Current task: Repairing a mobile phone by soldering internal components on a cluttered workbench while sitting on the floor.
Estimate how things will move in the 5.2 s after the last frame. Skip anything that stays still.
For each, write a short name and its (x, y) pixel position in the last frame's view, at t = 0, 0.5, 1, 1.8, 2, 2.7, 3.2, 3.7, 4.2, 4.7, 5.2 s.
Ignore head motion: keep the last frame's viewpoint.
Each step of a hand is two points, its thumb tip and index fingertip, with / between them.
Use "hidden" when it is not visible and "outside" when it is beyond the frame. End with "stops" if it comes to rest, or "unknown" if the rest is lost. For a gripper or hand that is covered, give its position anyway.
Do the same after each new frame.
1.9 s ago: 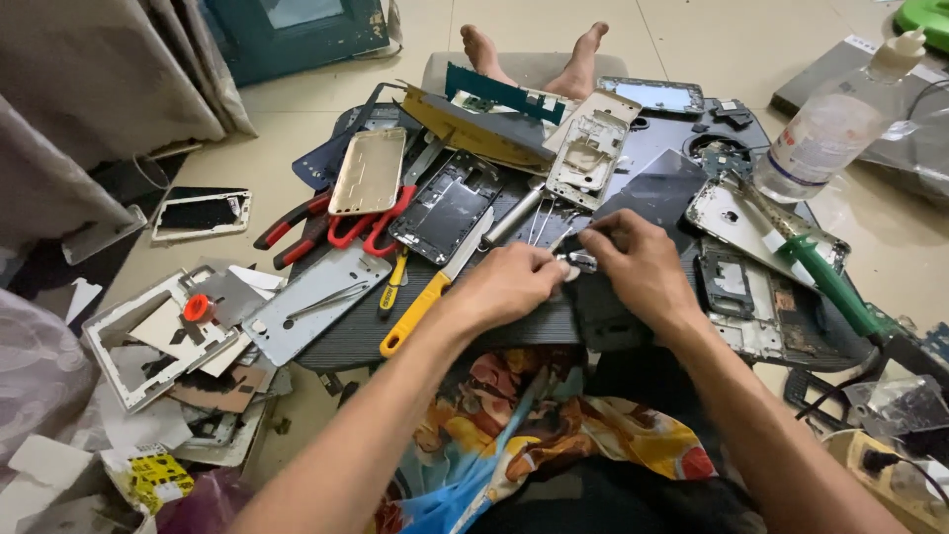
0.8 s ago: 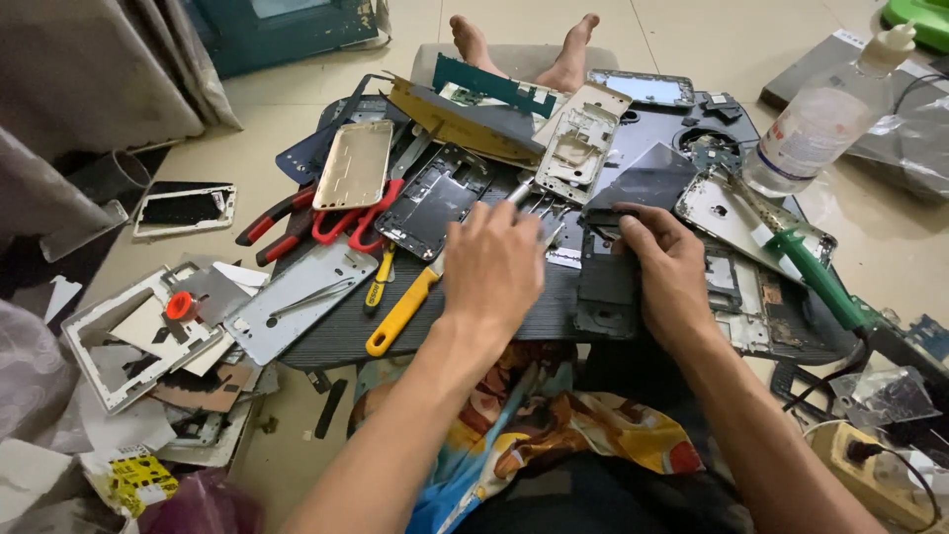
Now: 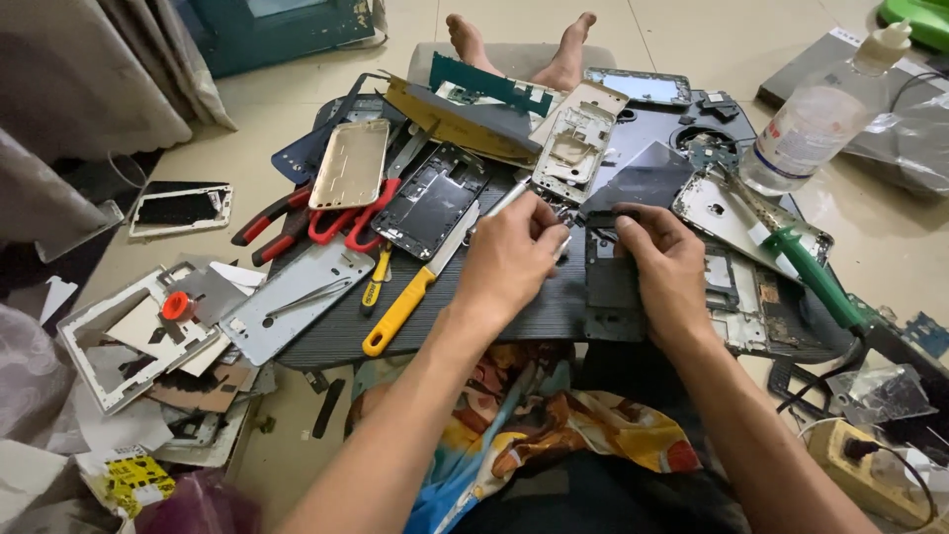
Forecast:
black phone housing frame: (612, 277) (602, 287) (594, 295) (593, 286) (594, 285) (593, 283) (591, 291) (595, 279) (600, 287) (585, 285) (578, 290)
silver razor blade: (562, 245) (570, 255) (561, 266) (562, 255) (564, 258) (559, 255) (559, 261) (549, 250) (543, 246) (544, 253) (547, 260)
left hand: (565, 237)/(556, 236) (568, 264)/(564, 272) (557, 278)/(556, 284) (557, 261)/(553, 274) (562, 264)/(556, 273) (557, 263)/(555, 274) (556, 271)/(552, 281) (554, 254)/(547, 263) (549, 250)/(543, 256) (541, 255)/(546, 265) (536, 263)/(541, 271)
right hand: (622, 222)/(619, 206) (600, 230)/(596, 217) (593, 237)/(584, 225) (596, 228)/(590, 217) (596, 228)/(589, 218) (601, 225)/(596, 216) (591, 233)/(581, 222) (616, 220)/(598, 212) (592, 250)/(587, 235) (577, 256)/(570, 256) (570, 267)/(570, 270)

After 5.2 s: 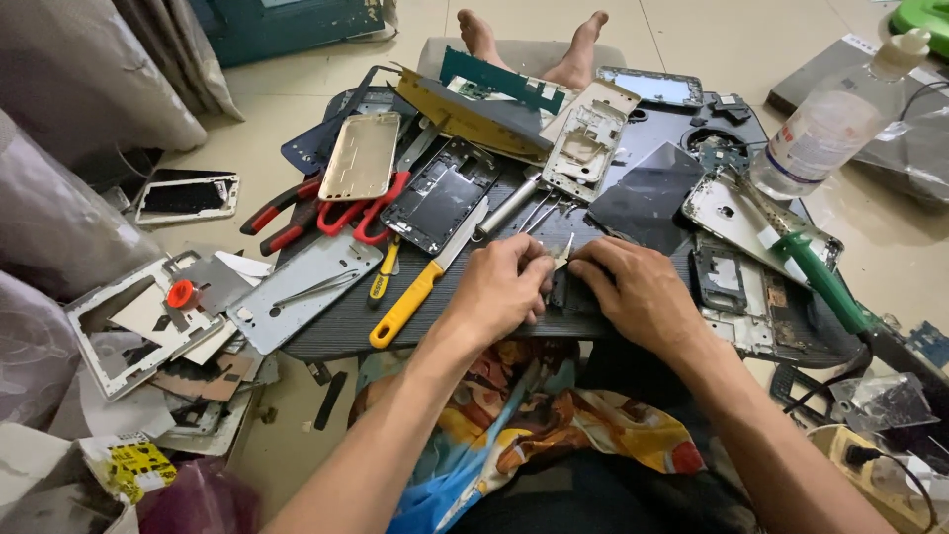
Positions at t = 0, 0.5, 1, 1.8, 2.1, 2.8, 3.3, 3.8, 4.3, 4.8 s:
black phone housing frame: (587, 291) (588, 289) (585, 294) (589, 288) (587, 289) (583, 281) (589, 283) (597, 288) (620, 291) (620, 291)
silver razor blade: (556, 260) (551, 256) (553, 266) (550, 259) (555, 266) (523, 238) hidden hidden hidden hidden
left hand: (545, 263)/(550, 271) (544, 255)/(550, 264) (543, 265)/(549, 270) (544, 256)/(552, 264) (549, 256)/(559, 262) (521, 246)/(528, 249) (483, 250)/(483, 251) (493, 256)/(493, 254) (509, 271)/(513, 253) (518, 272)/(514, 256)
right hand: (580, 267)/(579, 270) (582, 261)/(579, 264) (581, 265)/(578, 269) (583, 255)/(579, 262) (583, 259)/(579, 266) (585, 256)/(586, 246) (598, 264)/(606, 263) (607, 255)/(627, 250) (626, 351)/(673, 300) (782, 274)/(834, 285)

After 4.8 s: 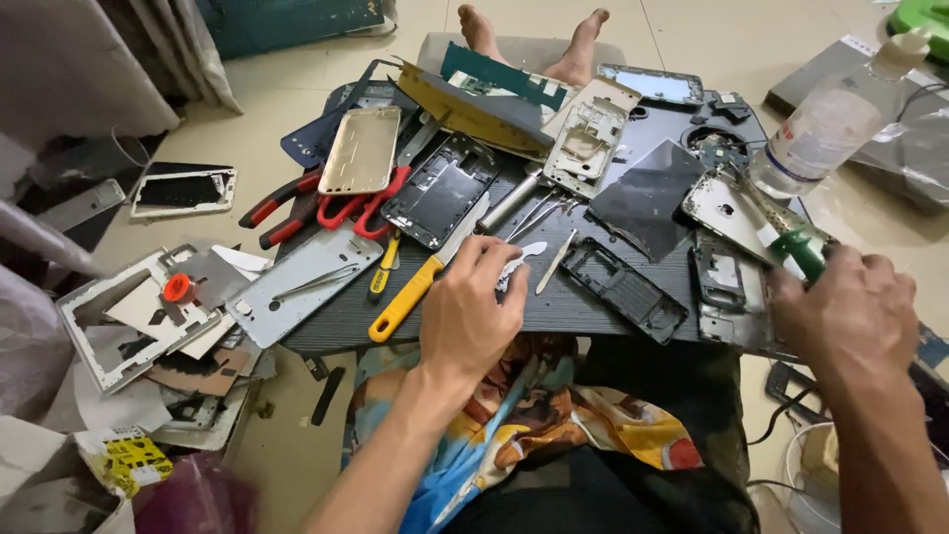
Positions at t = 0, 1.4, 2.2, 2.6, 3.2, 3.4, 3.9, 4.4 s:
black phone housing frame: (624, 289) (624, 287) (676, 243) (675, 243) (672, 245) (676, 233) (668, 211) (648, 201)
green soldering iron: (801, 252) (496, 249) (561, 322) (569, 324) (563, 311) (532, 285) (550, 302) (559, 303)
left hand: (520, 269)/(516, 253) (554, 277)/(506, 242) (588, 331)/(578, 318) (584, 339)/(585, 326) (573, 317)/(582, 325) (539, 290)/(542, 277) (561, 309)/(562, 301) (578, 292)/(571, 300)
right hand: (780, 276)/(832, 288) (627, 336)/(667, 284) (698, 258)/(701, 214) (695, 260)/(700, 214) (695, 266)/(697, 216) (700, 248)/(707, 197) (689, 217)/(706, 172) (656, 216)/(659, 220)

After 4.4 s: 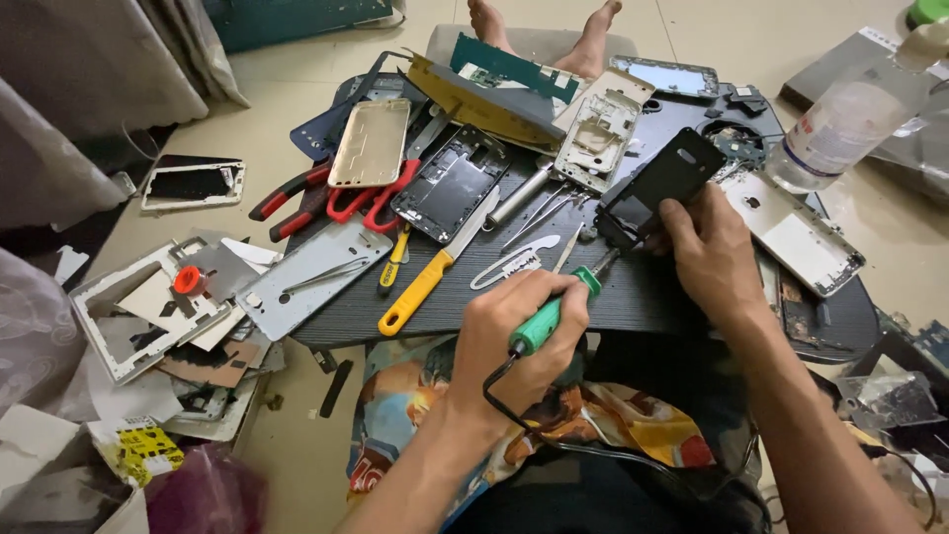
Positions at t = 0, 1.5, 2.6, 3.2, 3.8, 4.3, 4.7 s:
left hand: (589, 281)/(582, 290) (580, 270)/(583, 299) (564, 263)/(567, 290) (572, 271)/(573, 302) (566, 270)/(567, 305) (565, 270)/(568, 297) (567, 268)/(568, 288)

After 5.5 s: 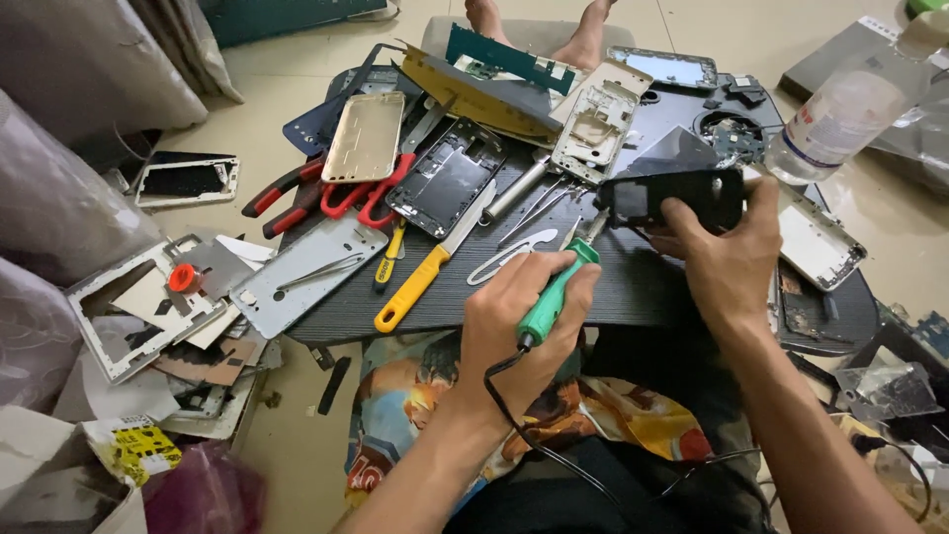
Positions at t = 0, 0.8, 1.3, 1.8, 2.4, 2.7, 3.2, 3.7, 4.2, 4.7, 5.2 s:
black phone housing frame: (672, 200) (682, 213) stops
green soldering iron: (572, 266) (577, 263) (573, 274) (569, 276) (589, 294) (579, 276) (576, 280) (573, 280) (570, 277) (563, 261) (565, 260)
left hand: (594, 278)/(579, 266) (601, 270)/(588, 259) (596, 276)/(585, 266) (585, 290)/(581, 267) (595, 303)/(596, 289) (600, 292)/(588, 269) (600, 304)/(584, 273) (591, 296)/(582, 271) (584, 290)/(577, 269) (580, 276)/(568, 257) (588, 276)/(572, 256)
right hand: (672, 207)/(726, 189) (686, 210)/(722, 187) (690, 213)/(722, 191) (684, 219)/(727, 196) (682, 218)/(722, 196) (689, 218)/(731, 198) stops

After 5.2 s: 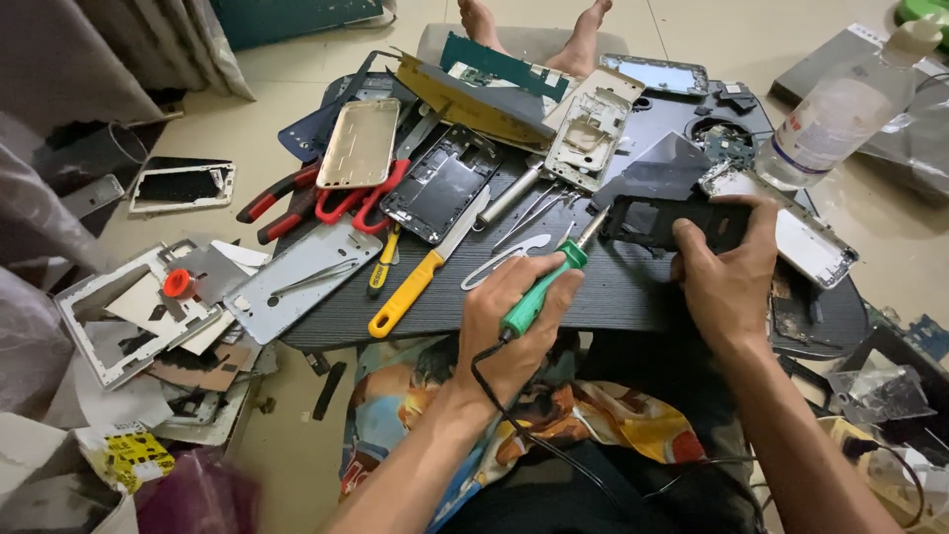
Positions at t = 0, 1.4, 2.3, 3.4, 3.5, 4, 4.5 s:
left hand: (583, 283)/(568, 263) (588, 285)/(574, 262) (579, 282)/(569, 265) (583, 284)/(566, 267) (581, 281)/(564, 267) (569, 283)/(560, 272) (561, 277)/(558, 268)

